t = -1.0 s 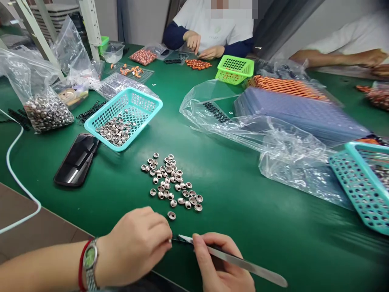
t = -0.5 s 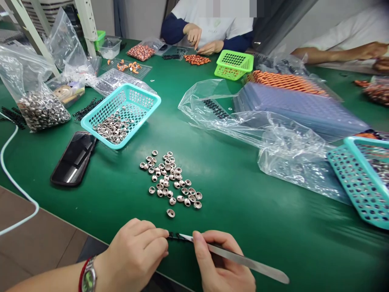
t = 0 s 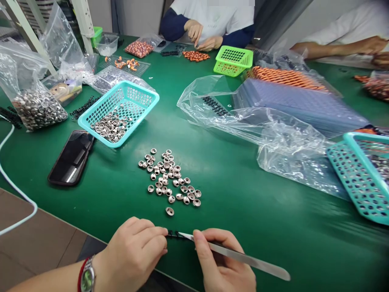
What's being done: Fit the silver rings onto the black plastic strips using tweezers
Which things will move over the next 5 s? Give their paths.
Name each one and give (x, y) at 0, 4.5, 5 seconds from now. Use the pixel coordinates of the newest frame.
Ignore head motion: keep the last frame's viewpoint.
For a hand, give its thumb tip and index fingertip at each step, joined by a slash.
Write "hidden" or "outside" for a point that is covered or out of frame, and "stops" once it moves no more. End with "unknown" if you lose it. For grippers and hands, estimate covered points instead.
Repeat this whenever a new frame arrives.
silver ring: hidden (175, 256) (142, 175)
left hand: (165, 240)/(169, 245) (187, 270)/(185, 257) (142, 178)/(146, 173)

